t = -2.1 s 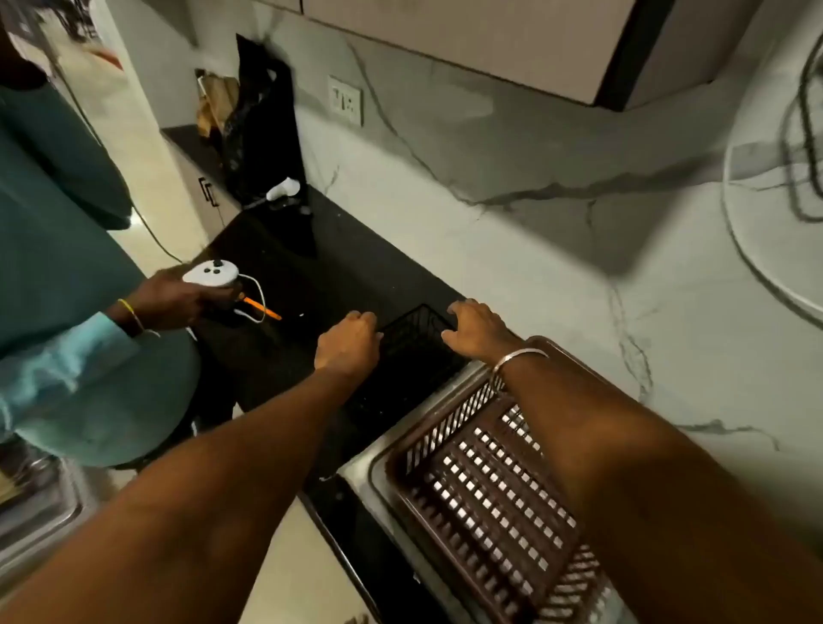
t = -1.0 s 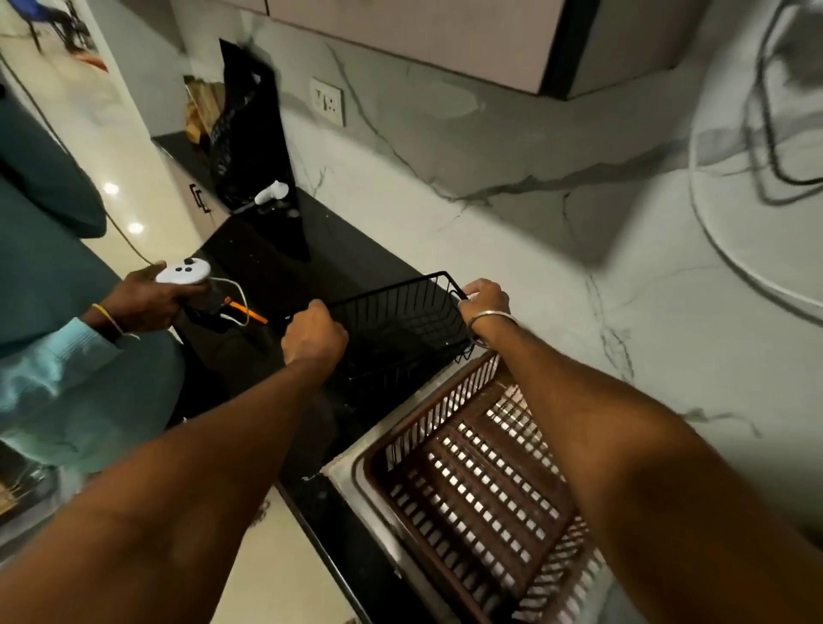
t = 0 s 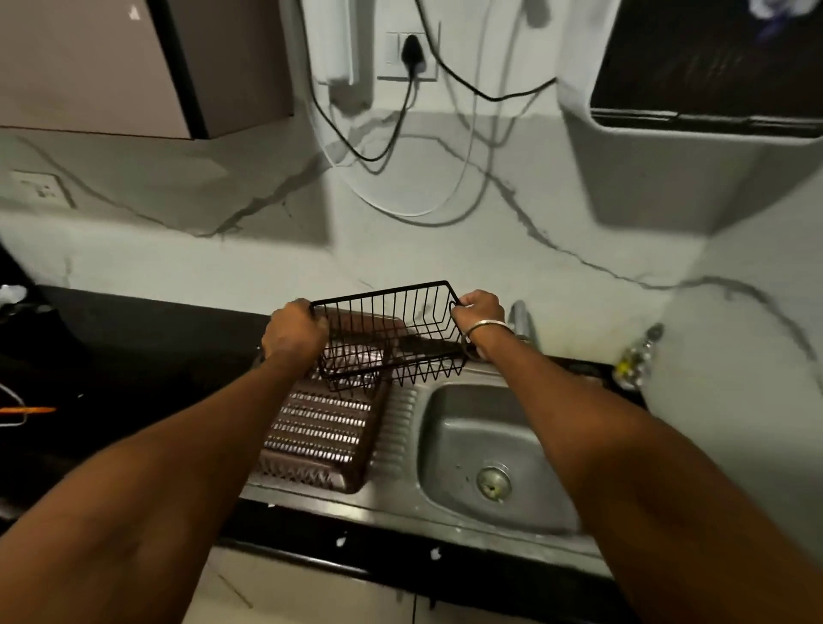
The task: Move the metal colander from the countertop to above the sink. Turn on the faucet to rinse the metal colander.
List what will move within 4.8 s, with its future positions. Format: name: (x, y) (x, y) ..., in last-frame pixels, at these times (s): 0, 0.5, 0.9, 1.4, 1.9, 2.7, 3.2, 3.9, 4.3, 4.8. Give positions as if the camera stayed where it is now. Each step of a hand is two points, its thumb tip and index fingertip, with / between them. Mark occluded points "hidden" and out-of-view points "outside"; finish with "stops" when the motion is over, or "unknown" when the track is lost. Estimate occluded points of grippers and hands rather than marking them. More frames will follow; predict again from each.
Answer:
black wire basket colander: (390, 335) (494, 378) (527, 402) (520, 408) (518, 406) (513, 411) (515, 412) (507, 421) (501, 418) (499, 416)
small chrome faucet lever: hidden hidden hidden hidden hidden hidden hidden (528, 345) (525, 345) (507, 344)
left hand: (322, 317)/(314, 318) (431, 342)/(422, 348) (471, 361)/(464, 364) (463, 375)/(458, 377) (471, 366)/(475, 387) (500, 356)/(495, 371) (520, 370)/(522, 361) (508, 367)/(505, 365) (505, 367)/(502, 368) (505, 369)/(507, 364)
right hand: (457, 313)/(455, 308) (569, 370)/(567, 375) (600, 382)/(600, 401) (582, 396)/(584, 409) (575, 423)/(575, 423) (555, 414)/(554, 400) (527, 381)/(520, 370) (527, 358)/(518, 342) (517, 342)/(513, 340) (505, 349)/(500, 343)

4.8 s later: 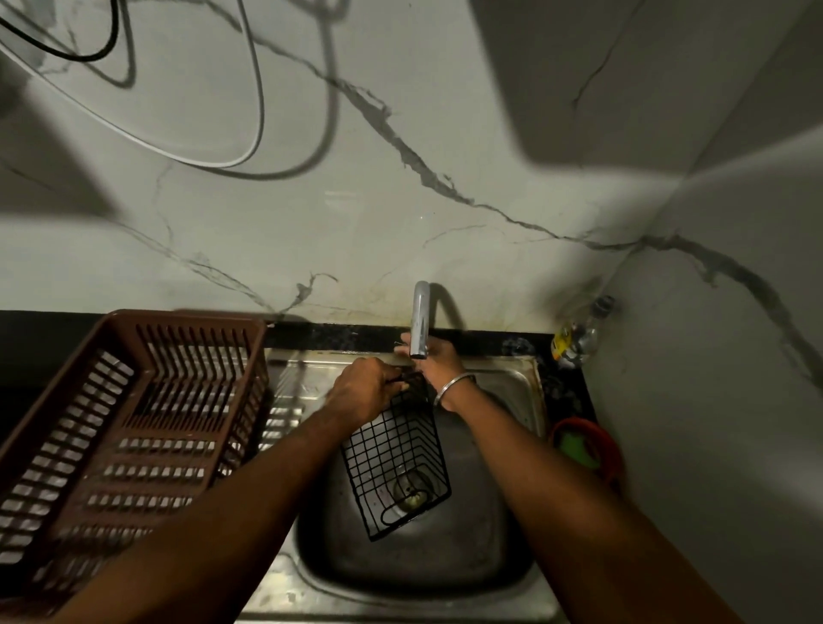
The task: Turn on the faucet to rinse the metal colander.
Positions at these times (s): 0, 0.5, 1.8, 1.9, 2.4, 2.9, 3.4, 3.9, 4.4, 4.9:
black wire basket colander: (396, 454) (403, 454) (414, 462) (417, 463) (412, 466) (406, 472) (410, 467) (419, 452) (416, 441) (420, 437)
left hand: (404, 384)/(409, 374) (409, 386)/(416, 379) (423, 380)/(426, 374) (425, 379)/(424, 373) (433, 376)/(431, 366) (418, 375)/(419, 376) (411, 380)/(413, 379) (423, 386)/(432, 386) (412, 380)/(420, 382) (417, 379)/(422, 383)
right hand: (406, 350)/(400, 341) (424, 378)/(412, 366) (433, 377)/(429, 371) (438, 372)/(434, 367) (442, 386)/(431, 369) (428, 378)/(414, 362) (417, 375)/(407, 365) (429, 380)/(424, 368) (424, 370)/(429, 371) (419, 374)/(428, 368)

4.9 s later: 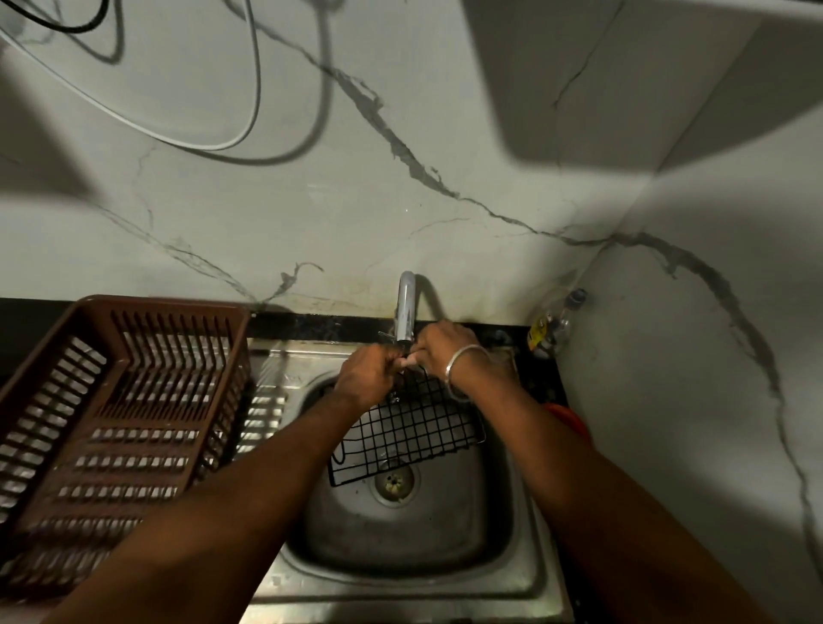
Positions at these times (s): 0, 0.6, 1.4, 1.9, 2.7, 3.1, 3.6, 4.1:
black wire basket colander: (405, 422) (403, 418) (401, 420) (404, 435) (407, 432) (400, 436) (409, 441) (404, 450)
left hand: (402, 366)/(407, 370) (391, 362)/(396, 359) (390, 341)/(390, 351) (404, 342)/(395, 345) (401, 377)/(408, 353) (396, 364)/(400, 351) (411, 367)/(407, 357) (398, 358)/(403, 355)
right hand: (405, 360)/(413, 355) (408, 364)/(408, 358) (404, 365)/(400, 359) (407, 373)/(396, 359) (422, 359)/(414, 348) (427, 358)/(426, 352) (420, 368)/(407, 352) (405, 355)/(415, 346)

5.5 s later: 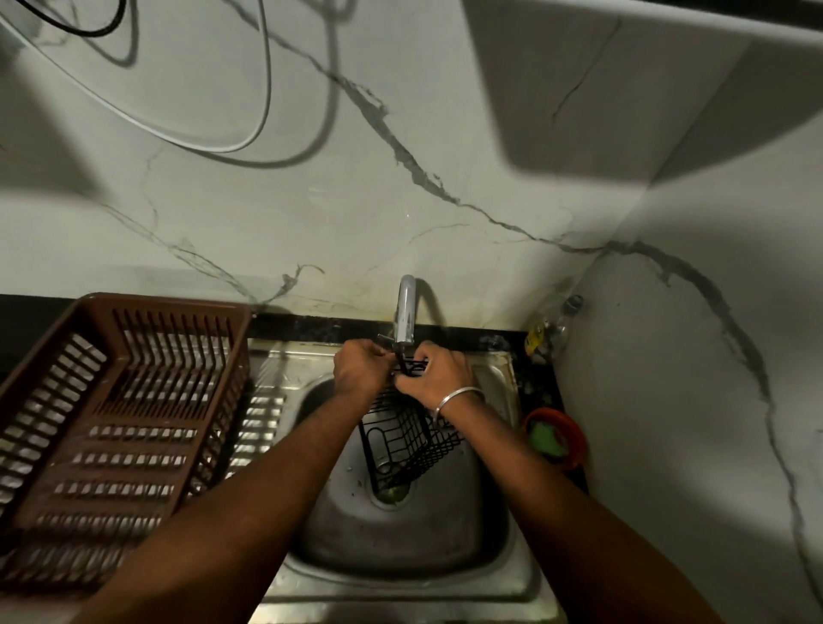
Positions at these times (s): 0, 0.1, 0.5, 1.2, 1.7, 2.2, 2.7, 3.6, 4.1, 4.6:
black wire basket colander: (406, 431) (407, 425) (398, 418) (386, 423) (382, 415) (375, 424) (385, 413) (386, 387) (379, 390) (373, 398)
left hand: (394, 362)/(388, 362) (394, 367)/(392, 363) (401, 355)/(412, 356) (384, 347)/(392, 363) (370, 339)/(378, 364) (358, 361)/(356, 370) (368, 359)/(365, 380) (350, 351)/(354, 369) (339, 355)/(343, 373) (328, 367)/(333, 384)
right hand: (395, 381)/(417, 368) (394, 380)/(417, 367) (412, 355)/(419, 369) (391, 352)/(390, 352) (385, 357)/(380, 365) (381, 370)/(375, 367) (371, 358)/(381, 366) (373, 383)/(388, 353) (372, 382)/(388, 351) (375, 379)/(394, 348)

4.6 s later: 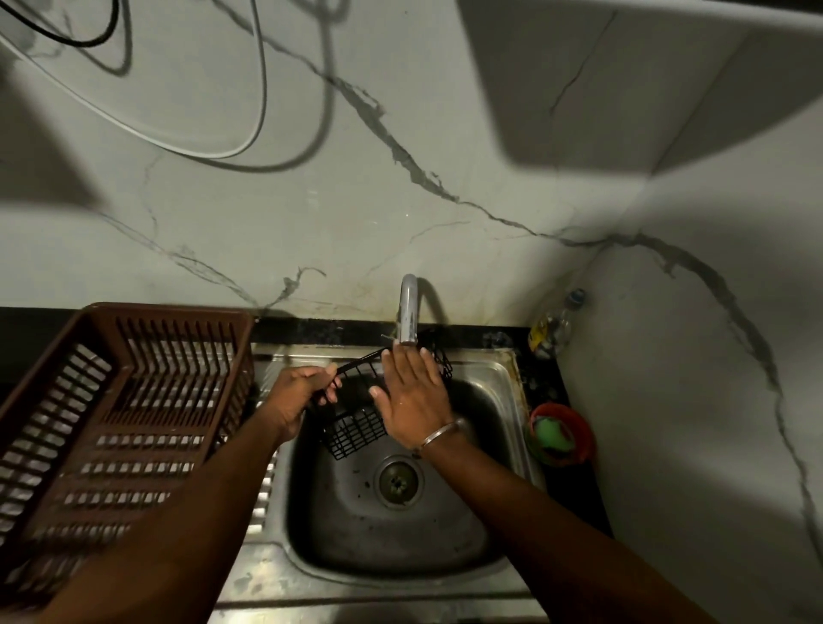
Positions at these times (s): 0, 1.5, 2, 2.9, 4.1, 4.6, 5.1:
black wire basket colander: (378, 399) (421, 395) (413, 405) (382, 422) (396, 424) (408, 424) (400, 418)
left hand: (332, 370)/(338, 387) (389, 344)/(391, 361) (372, 371)/(377, 383) (345, 398)/(348, 417) (386, 399)/(376, 388) (360, 376)/(391, 395) (358, 365)/(384, 389)
right hand: (380, 379)/(398, 348) (382, 383)/(390, 363) (371, 398)/(388, 353) (376, 384)/(396, 343) (384, 356)/(390, 340) (388, 372)/(395, 337) (375, 389)/(392, 345)

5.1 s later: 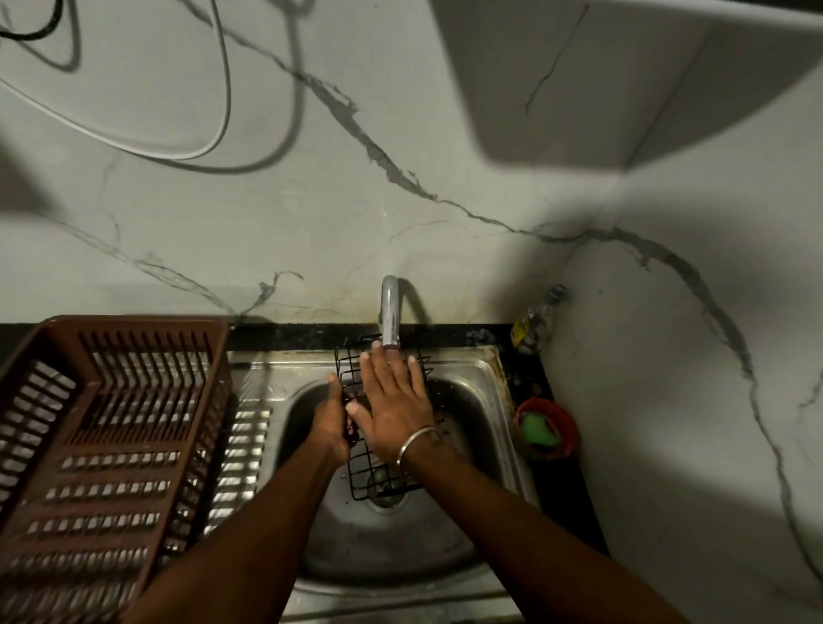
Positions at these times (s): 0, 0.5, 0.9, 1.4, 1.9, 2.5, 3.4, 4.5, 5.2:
black wire basket colander: (386, 422) (388, 415) (382, 399) (372, 386) (388, 394) (361, 379) (360, 369) (373, 390) (389, 377)
left hand: (341, 370)/(368, 392) (342, 375)/(370, 390) (325, 372)/(358, 387) (312, 369)/(346, 385) (331, 369)/(356, 357) (308, 374)/(344, 383) (309, 381)/(339, 379) (347, 387)/(339, 388) (353, 382)/(349, 386)
right hand: (358, 394)/(375, 349) (351, 390)/(361, 344) (358, 409)/(371, 361) (360, 412)/(374, 365) (345, 394)/(347, 348) (369, 403)/(384, 358) (370, 396)/(392, 357) (384, 395)/(399, 350) (341, 399)/(353, 350)

